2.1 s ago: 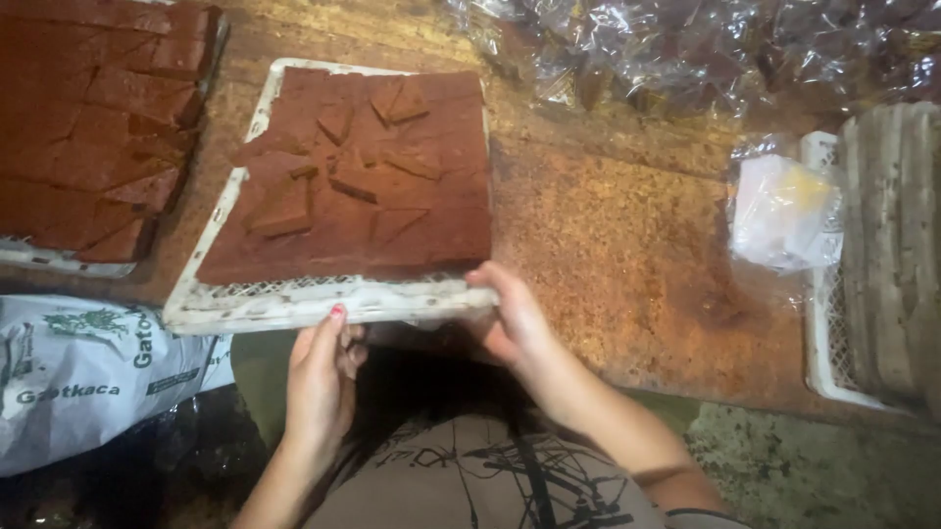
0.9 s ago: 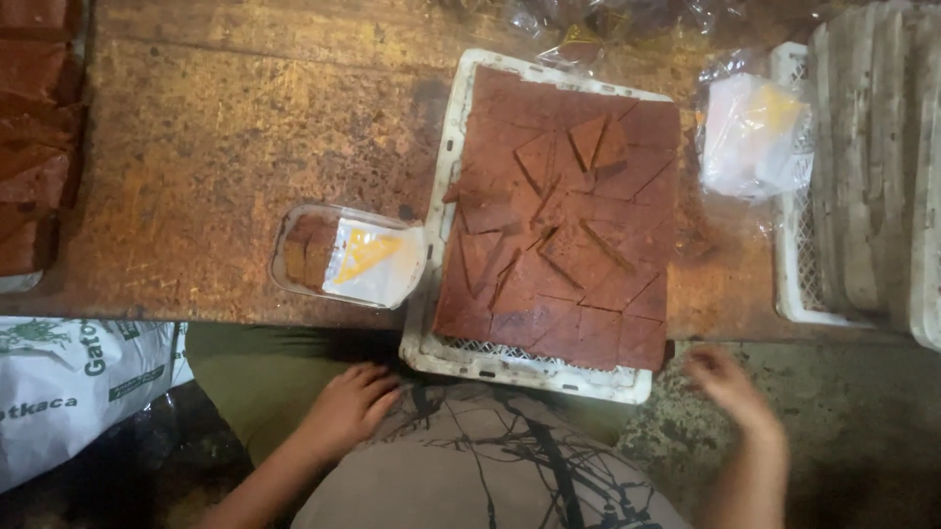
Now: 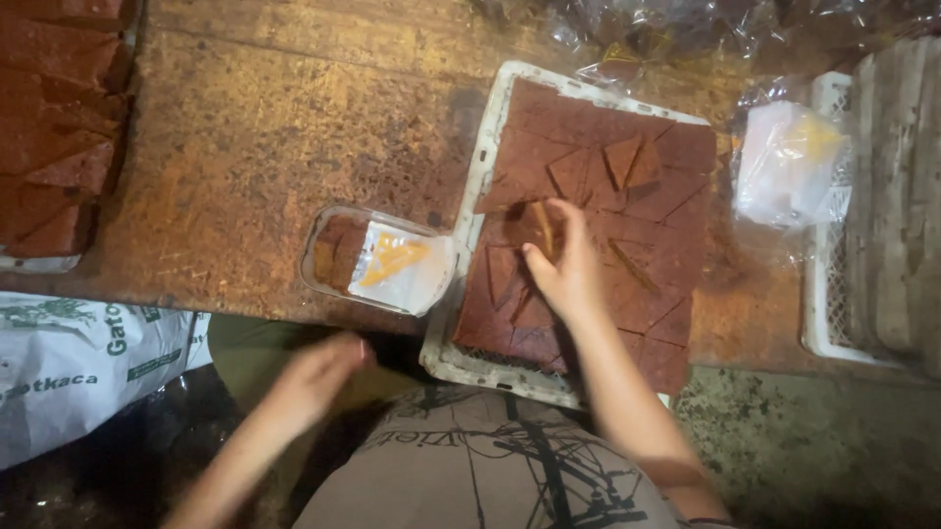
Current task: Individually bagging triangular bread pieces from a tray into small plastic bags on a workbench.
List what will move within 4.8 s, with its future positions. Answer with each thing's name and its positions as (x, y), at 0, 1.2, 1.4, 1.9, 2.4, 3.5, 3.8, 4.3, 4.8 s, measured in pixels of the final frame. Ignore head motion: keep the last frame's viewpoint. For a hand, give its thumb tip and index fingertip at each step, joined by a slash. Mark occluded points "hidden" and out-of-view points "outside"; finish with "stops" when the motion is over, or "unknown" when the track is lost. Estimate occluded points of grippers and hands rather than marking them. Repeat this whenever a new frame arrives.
triangular brown bread piece: (529, 228) (486, 283) hidden hidden hidden hidden hidden hidden hidden
clear plastic bag: (400, 264) (481, 290) hidden hidden hidden hidden hidden hidden hidden
triangular brown bread piece: (501, 272) (501, 272) (501, 272) (504, 307) (505, 277) hidden hidden hidden hidden
clear plastic bag: hidden (407, 262) (407, 262) (409, 253) (508, 274) hidden hidden hidden hidden
triangular brown bread piece: (584, 271) (584, 271) (584, 271) (584, 271) hidden (506, 283) hidden hidden hidden
clear plastic bag: hidden hidden hidden hidden (407, 259) (508, 272) hidden hidden hidden
triangular brown bread piece: (638, 262) (638, 262) (638, 262) (638, 262) (638, 262) (638, 262) (638, 262) (620, 283) (522, 318)
clear plastic bag: hidden hidden hidden hidden hidden (411, 261) (409, 257) (419, 254) (506, 248)
left hand: (356, 355)/(373, 360) (492, 357)/(526, 333) (444, 297)/(444, 271) (434, 289)/(449, 269) (508, 350)/(546, 329) (511, 348)/(557, 330) (434, 296)/(432, 283) (452, 296)/(473, 274) (510, 330)/(546, 283)
right hand: (528, 248)/(548, 203) (510, 308)/(496, 276) (570, 244)/(580, 191) (503, 337)/(501, 305) (542, 288)/(521, 267) (546, 323)/(554, 261) (665, 243)/(682, 205) (635, 283)/(681, 278) (519, 338)/(529, 301)

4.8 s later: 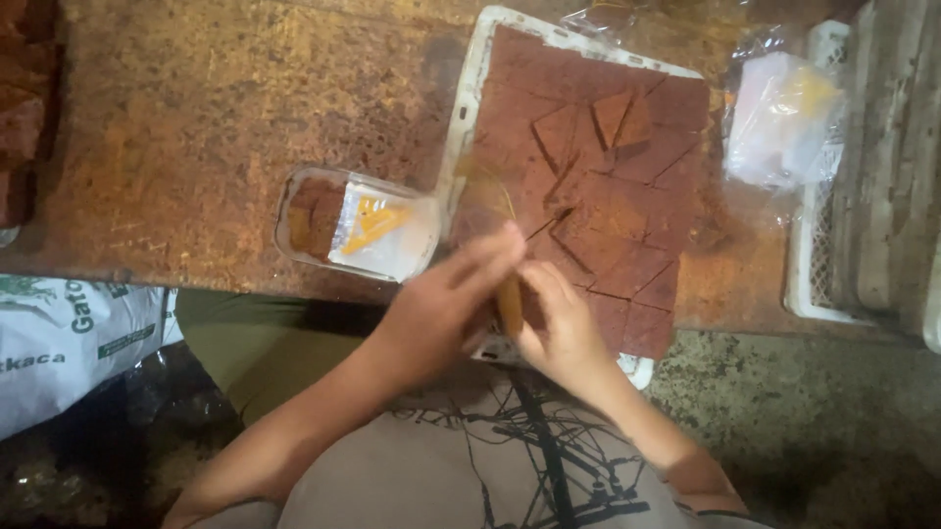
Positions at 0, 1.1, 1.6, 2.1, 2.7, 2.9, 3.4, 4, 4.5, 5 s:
triangular brown bread piece: (576, 240) (526, 255) (546, 198) hidden hidden hidden hidden hidden hidden hidden
clear plastic bag: (385, 231) (385, 228) (545, 183) hidden hidden hidden hidden hidden hidden hidden
triangular brown bread piece: (566, 184) (566, 184) (560, 185) (556, 185) (472, 244) (442, 286) hidden hidden hidden hidden
triangular brown bread piece: (482, 161) (482, 161) (482, 161) (482, 161) (482, 161) (482, 161) (482, 161) (487, 166) (457, 225) (539, 66)
clear plastic bag: hidden hidden hidden hidden hidden hidden (381, 234) (385, 229) (457, 220) (547, 62)
left hand: (490, 300)/(527, 250) (434, 289)/(456, 248) (434, 271)/(449, 248) (401, 278)/(410, 266) (388, 288)/(390, 264) (395, 304)/(412, 246) (417, 274)/(412, 244) (392, 252)/(404, 230) (453, 311)/(489, 284) (397, 248)/(399, 250)
right hand: (501, 308)/(510, 268) (535, 262)/(543, 238) (572, 210)/(573, 159) (557, 201)/(564, 188) (486, 268)/(479, 236) (491, 300)/(467, 287) (585, 185)/(593, 130) (489, 224)/(488, 207) (483, 236)/(487, 198) (462, 191)/(471, 161)

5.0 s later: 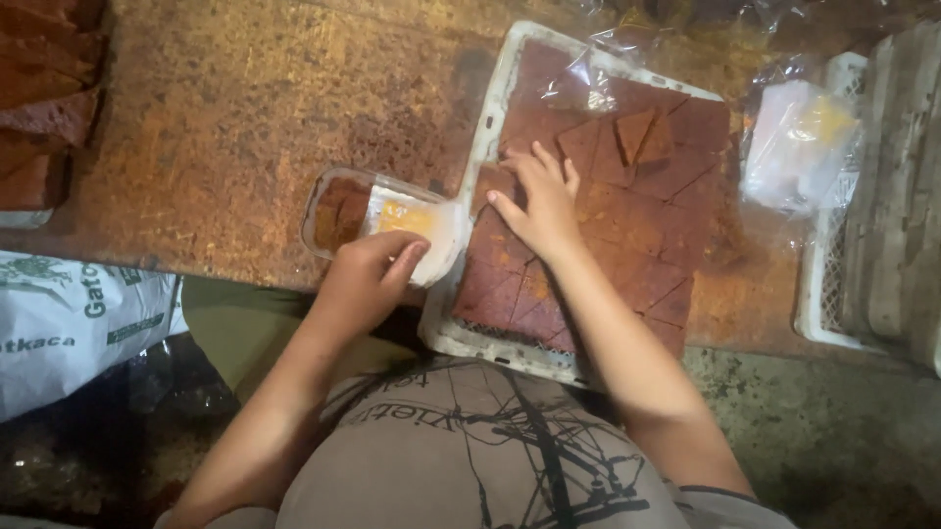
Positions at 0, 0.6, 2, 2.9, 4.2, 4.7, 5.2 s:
triangular brown bread piece: (507, 165) (495, 236) hidden hidden hidden hidden hidden
triangular brown bread piece: (527, 181) (527, 181) (476, 251) hidden hidden hidden hidden
triangular brown bread piece: hidden hidden hidden (502, 248) (512, 223) (493, 254) (612, 167)
clear plastic bag: hidden hidden hidden hidden (416, 232) (427, 233) (612, 159)
left hand: (426, 247)/(427, 250) (450, 272)/(478, 208) (459, 258)/(488, 219) (430, 280)/(439, 267) (411, 254)/(416, 238) (464, 290)/(485, 226) (443, 276)/(447, 249)
right hand: (488, 197)/(499, 168) (504, 252)/(521, 221) (480, 269)/(477, 231) (535, 220)/(536, 202) (513, 249)/(513, 204) (530, 286)/(512, 272) (642, 214)/(691, 175)

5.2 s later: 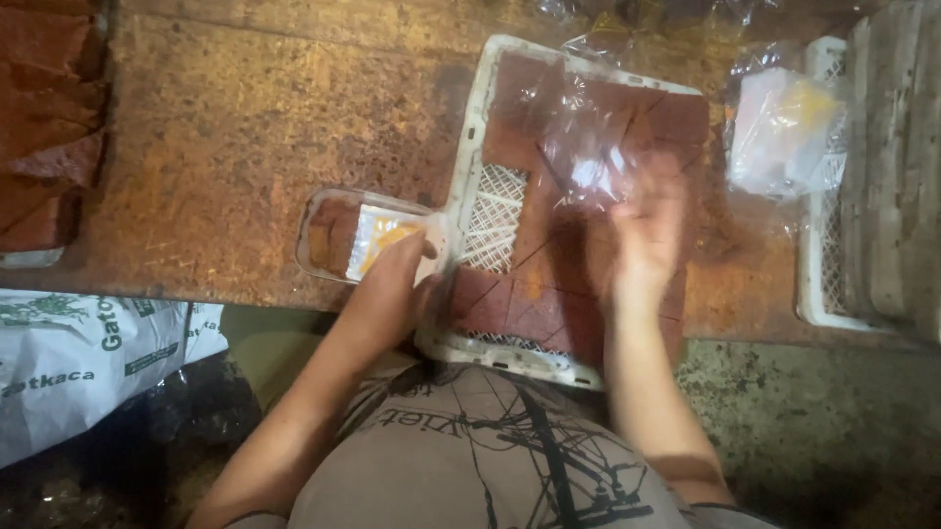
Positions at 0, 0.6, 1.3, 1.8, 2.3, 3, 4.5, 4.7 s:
triangular brown bread piece: (473, 289) (494, 233) hidden hidden hidden hidden hidden hidden
triangular brown bread piece: (493, 313) (493, 313) (493, 313) (510, 248) (564, 287) hidden hidden hidden
clear plastic bag: hidden hidden (399, 237) (403, 236) (565, 280) hidden hidden hidden
triangular brown bread piece: hidden hidden hidden (687, 233) (687, 233) (667, 233) hidden hidden
left hand: (435, 281)/(436, 254) (419, 250)/(425, 231) (421, 285)/(423, 270) (433, 259)/(450, 241) (464, 293)/(485, 262) (427, 273)/(426, 267) (426, 272)/(432, 259) (434, 262)/(435, 259)
right hand: (622, 205)/(665, 164) (513, 249)/(513, 225) (555, 223)/(552, 191) (535, 259)/(532, 233) (593, 268)/(565, 248) (635, 219)/(655, 206) (710, 175)/(740, 128) (671, 186)/(688, 199)

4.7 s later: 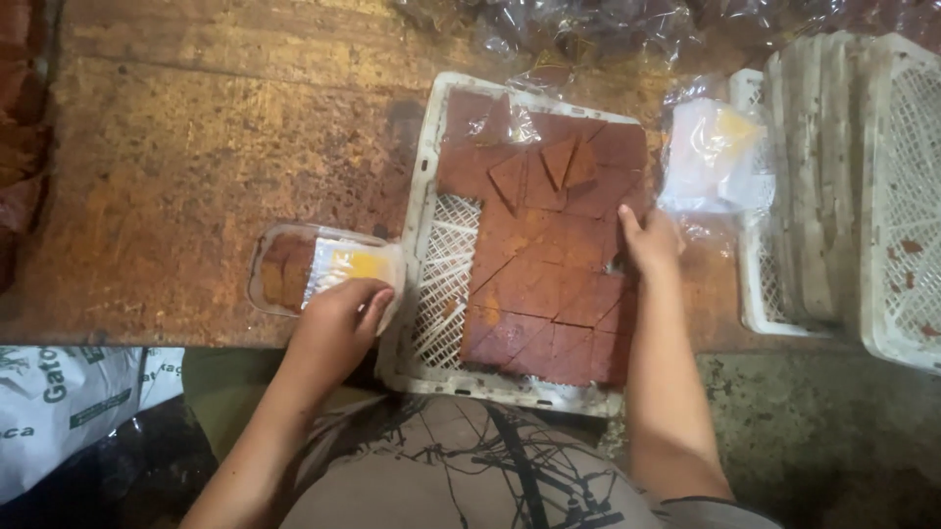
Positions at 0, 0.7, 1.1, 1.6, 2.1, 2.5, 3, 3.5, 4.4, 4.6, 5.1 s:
triangular brown bread piece: (632, 213) (609, 204) (460, 288) (442, 273) hidden hidden hidden hidden hidden hidden hidden
clear plastic bag: (353, 272) (350, 273) (357, 268) (443, 270) hidden hidden hidden hidden hidden hidden hidden
triangular brown bread piece: hidden hidden (604, 237) (604, 237) (604, 237) (564, 264) (444, 299) hidden hidden hidden hidden
clear plastic bag: hidden hidden hidden (340, 275) (344, 273) (347, 270) (415, 271) hidden hidden hidden hidden
triangular brown bread piece: hidden hidden hidden hidden hidden hidden (577, 245) (577, 245) (414, 305) (408, 302) (440, 281)
clear plastic bag: hidden hidden hidden hidden hidden hidden (346, 275) (349, 269) (341, 274) (344, 273) (430, 265)
left hand: (391, 295)/(392, 293) (371, 301)/(378, 255) (414, 311)/(440, 264) (455, 341)/(484, 313) (385, 322)/(383, 310) (392, 313)/(410, 290) (442, 327)/(468, 284) (376, 311)/(361, 328) (394, 323)/(412, 267) (399, 309)/(427, 266) (443, 349)/(466, 312)
right hand: (620, 211)/(637, 222) (598, 210)/(640, 172) (484, 302)/(462, 272) (483, 288)/(480, 282) (642, 197)/(660, 180) (569, 266)/(590, 249) (462, 317)/(446, 307) (677, 245)/(690, 240) (445, 329)/(437, 292) (444, 331)/(419, 314) (453, 309)/(469, 295)

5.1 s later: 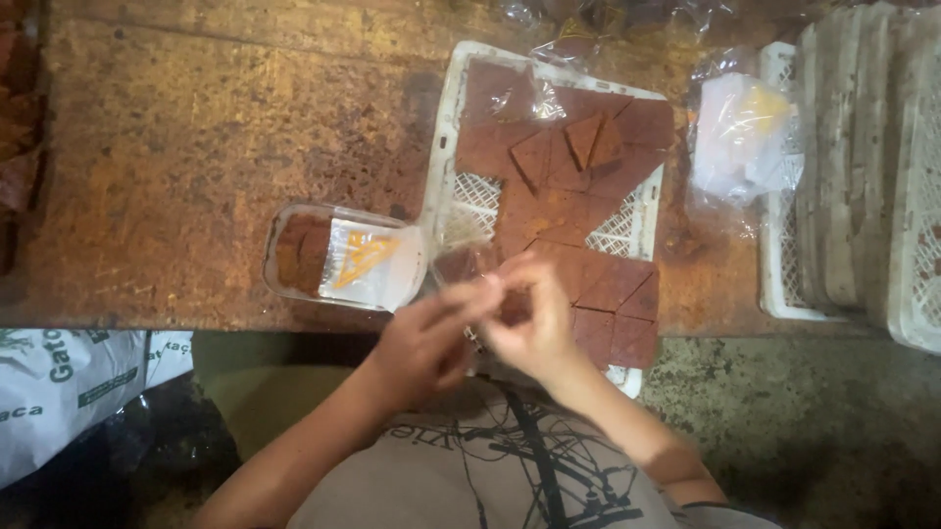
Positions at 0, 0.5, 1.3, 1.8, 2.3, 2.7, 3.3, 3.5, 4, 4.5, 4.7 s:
triangular brown bread piece: (600, 210) (603, 213) (613, 205) (479, 269) hidden hidden hidden hidden hidden hidden hidden
clear plastic bag: (370, 262) (376, 254) (383, 256) (476, 259) hidden hidden hidden hidden hidden hidden hidden
triangular brown bread piece: hidden hidden hidden (554, 188) (550, 195) (443, 278) hidden hidden hidden hidden hidden
triangular brown bread piece: hidden hidden hidden hidden hidden (557, 205) (562, 211) (565, 214) (435, 283) hidden hidden
clear plastic bag: hidden hidden hidden hidden hidden hidden (373, 254) (378, 257) (404, 237) hidden hidden
left hand: (471, 337)/(499, 301) (405, 295)/(407, 289) (406, 287)/(433, 267) (481, 339)/(521, 317) (401, 293)/(407, 282) (431, 285)/(449, 241) (404, 300)/(397, 292) (398, 288)/(401, 284) (424, 296)/(440, 247) (400, 311)/(399, 293) (409, 296)/(405, 293)
right hand: (478, 296)/(495, 281) (631, 205)/(637, 208) (609, 207)/(652, 187) (492, 264)/(494, 238) (527, 214)/(562, 189) (465, 313)/(437, 276) (562, 217)/(576, 206) (553, 233)/(580, 220) (462, 318)/(429, 286) (619, 140)/(613, 101) (521, 184)/(522, 138)

